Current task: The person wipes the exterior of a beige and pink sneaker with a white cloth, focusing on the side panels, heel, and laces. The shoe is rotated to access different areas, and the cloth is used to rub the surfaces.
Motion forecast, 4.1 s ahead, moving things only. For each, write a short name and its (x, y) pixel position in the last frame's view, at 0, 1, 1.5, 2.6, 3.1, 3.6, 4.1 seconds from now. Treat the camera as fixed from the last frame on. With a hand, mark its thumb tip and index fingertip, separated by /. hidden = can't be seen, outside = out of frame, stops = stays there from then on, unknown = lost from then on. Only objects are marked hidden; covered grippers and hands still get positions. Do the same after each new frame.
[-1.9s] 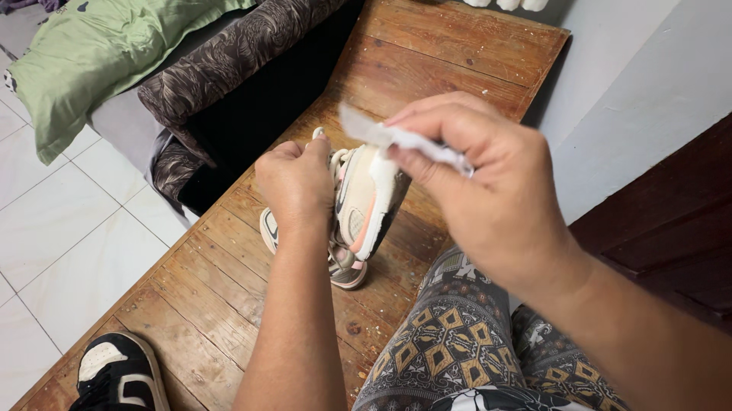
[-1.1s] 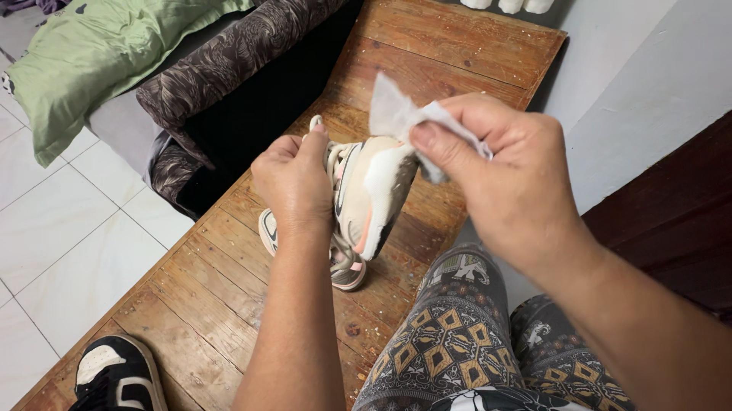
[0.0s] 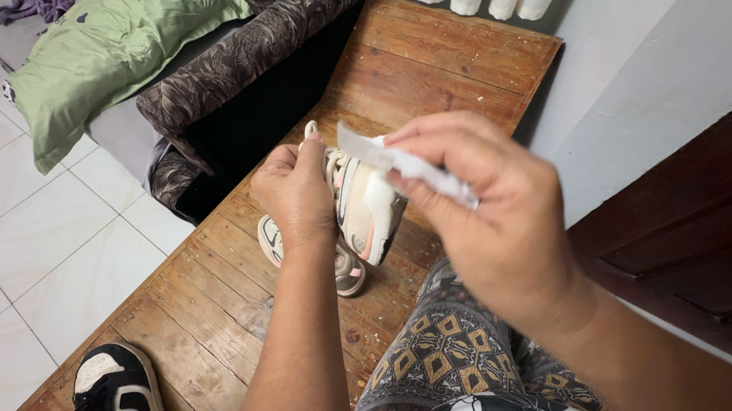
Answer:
white cloth: (403, 162) (405, 160) (402, 171) (398, 174) (415, 148) (410, 133) (409, 124)
left hand: (311, 134)/(322, 162) (315, 134)/(324, 162) (318, 131)/(324, 164) (317, 144)/(318, 174) (322, 151)/(321, 167) (327, 155)/(323, 171) (329, 163)/(325, 180)
right hand: (397, 177)/(390, 170) (405, 173)/(395, 167) (409, 187)/(397, 178) (403, 187)/(398, 168) (405, 160)/(396, 145) (406, 148)/(398, 133) (405, 138)/(396, 131)

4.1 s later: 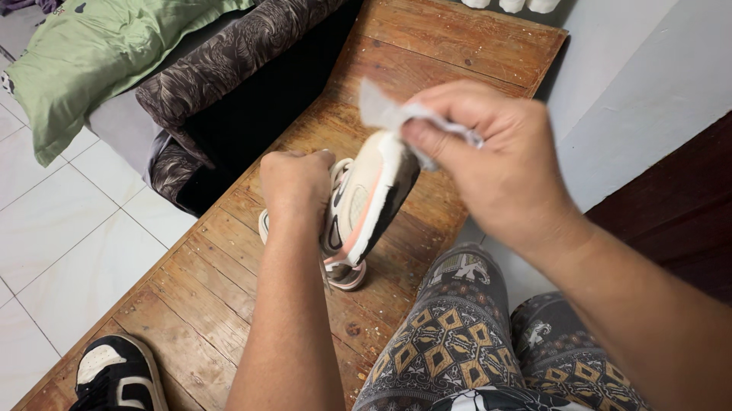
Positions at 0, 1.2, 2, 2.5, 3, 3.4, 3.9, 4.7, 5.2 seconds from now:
beige and pink sneaker: (368, 199) (362, 212) (371, 206) (369, 203) (370, 200) (365, 207) (360, 206) (360, 187) (364, 164)
white cloth: (408, 115) (393, 167) (410, 121) (408, 120) (410, 118) (395, 143) (396, 154) (393, 155) (407, 129)
left hand: (328, 157)/(324, 174) (334, 148)/(329, 166) (329, 152)/(327, 176) (325, 148)/(323, 175) (320, 138)/(322, 169) (319, 140)/(320, 175) (309, 133)/(314, 153) (319, 114)/(323, 123) (321, 91)/(322, 102)
right hand: (404, 130)/(395, 123) (376, 166)/(367, 148) (408, 135)/(396, 133) (403, 134)/(392, 125) (407, 134)/(396, 131) (399, 168)/(390, 159) (394, 176)/(385, 165) (386, 166)/(376, 154) (410, 146)/(399, 135)

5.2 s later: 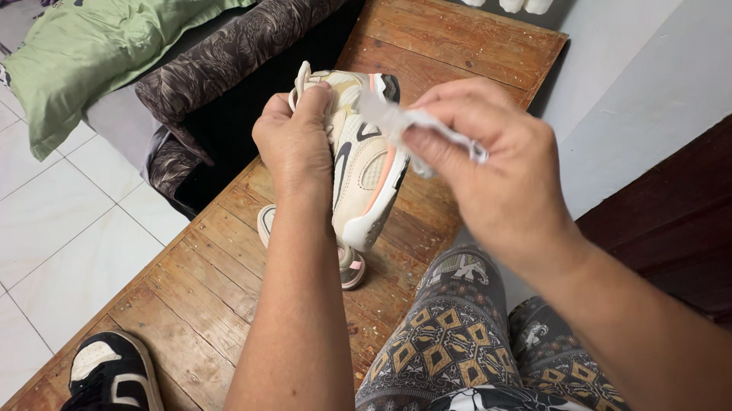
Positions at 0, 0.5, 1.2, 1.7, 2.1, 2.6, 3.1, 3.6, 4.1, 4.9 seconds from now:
beige and pink sneaker: (364, 160) (362, 152) (363, 166) (363, 173) (365, 176) (366, 178) (358, 182) (345, 183) (342, 191) (348, 197)
white cloth: (409, 123) (405, 165) (408, 146) (407, 142) (403, 158) (407, 140) (402, 139) (394, 147) (389, 151) (400, 154)
left hand: (321, 86)/(322, 97) (324, 74)/(326, 87) (322, 89)/(325, 99) (324, 92)/(328, 96) (327, 100)/(330, 102) (329, 105)/(330, 110) (322, 106)/(321, 110) (310, 105)/(312, 104) (307, 115)/(308, 114) (319, 117)/(320, 113)
right hand: (412, 141)/(401, 130) (401, 171)/(387, 158) (396, 155)/(392, 147) (400, 160)/(394, 147) (394, 169)/(388, 166) (405, 150)/(396, 147) (402, 153)/(390, 143) (395, 164)/(385, 154) (397, 169)/(386, 159) (406, 157)/(389, 152)

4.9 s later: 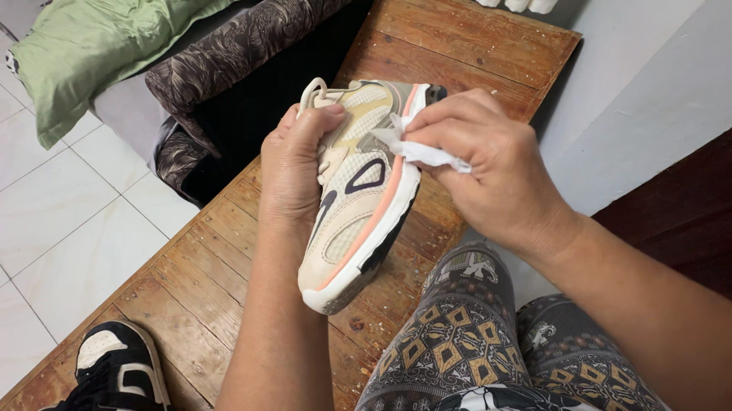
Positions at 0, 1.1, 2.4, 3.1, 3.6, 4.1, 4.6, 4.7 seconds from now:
beige and pink sneaker: (361, 192) (372, 192) (367, 201) (374, 193) (383, 161) (386, 164) (397, 156) (394, 168)
white cloth: (417, 148) (431, 137) (408, 185) (418, 145) (446, 108) (468, 94) (499, 36) (491, 36)
left hand: (335, 109)/(335, 105) (352, 108)/(350, 111) (337, 116)/(337, 130) (327, 100)/(325, 118) (338, 78)/(334, 106) (334, 113)/(314, 140) (349, 170)/(337, 132) (350, 172)/(348, 164)
right hand: (423, 152)/(406, 146) (427, 146)/(419, 132) (406, 202)/(393, 191) (408, 162)/(393, 159) (397, 197)/(426, 101) (439, 161)/(454, 93) (484, 98)/(477, 57) (483, 91)/(473, 62)

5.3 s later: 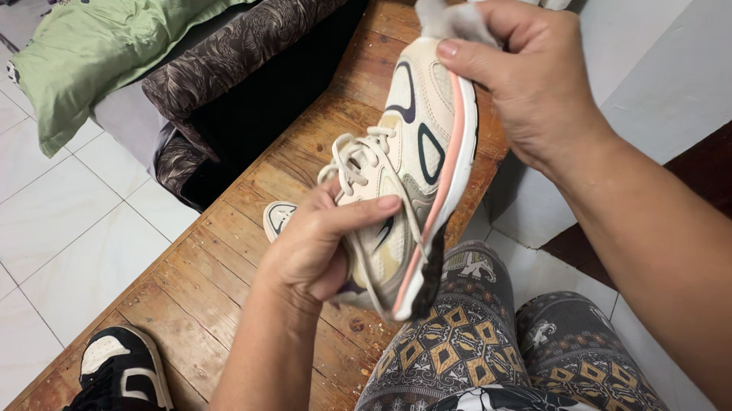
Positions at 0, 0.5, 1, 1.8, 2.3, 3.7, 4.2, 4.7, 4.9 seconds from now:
beige and pink sneaker: (406, 177) (391, 176) (392, 188) (370, 134) (380, 125) (385, 128) (370, 127) (364, 125) (354, 120)
white cloth: (454, 21) (438, 82) (430, 101) (449, 133) (437, 146) (446, 165) (421, 166) (415, 206) (415, 200)
left hand: (394, 200)/(400, 173) (387, 179)/(392, 162) (369, 160)/(392, 155) (393, 168)/(374, 143) (404, 166)/(405, 138) (381, 187)/(395, 156) (393, 173)/(403, 163) (366, 143)/(386, 136) (342, 129)/(365, 120)
right hand: (446, 48)/(437, 38) (453, 90)/(433, 68) (441, 116)/(428, 91) (449, 123)/(439, 113) (403, 129)/(403, 126) (416, 142)/(409, 143) (409, 169)/(410, 157) (381, 192)/(382, 183) (384, 199)/(401, 173)

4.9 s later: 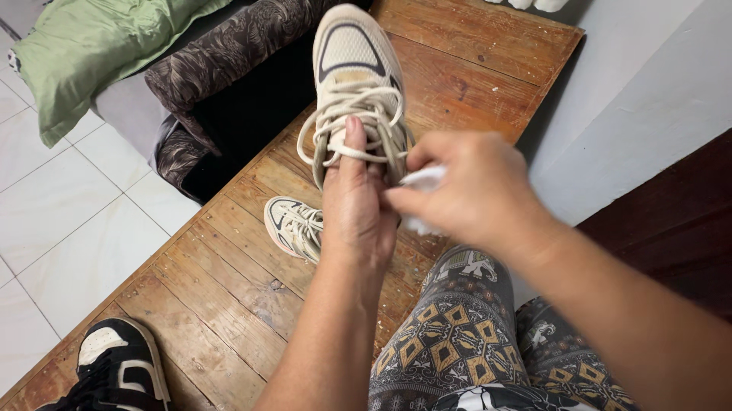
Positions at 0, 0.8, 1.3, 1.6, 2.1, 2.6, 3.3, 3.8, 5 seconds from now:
beige and pink sneaker: (360, 112) (373, 112) (382, 111) (377, 115) (374, 120) (374, 133) (374, 132) (371, 133) (372, 119)
white cloth: (421, 194) (428, 202) (435, 202) (434, 206) (437, 203) (437, 211) (435, 213) (437, 210) (426, 211)
left hand: (348, 121)/(371, 113) (367, 158)/(387, 159) (354, 156)/(360, 186) (379, 125)/(354, 118) (382, 149)/(365, 155) (348, 126)/(342, 125) (363, 131)/(354, 122) (354, 133)/(346, 135) (346, 157)/(332, 124)
right hand: (390, 193)/(407, 167) (426, 151)/(441, 171) (437, 149)/(442, 171) (433, 149)/(448, 168) (440, 147)/(451, 166) (438, 153)/(447, 170) (439, 156)/(451, 173) (441, 154)/(453, 174) (425, 153)/(442, 176)

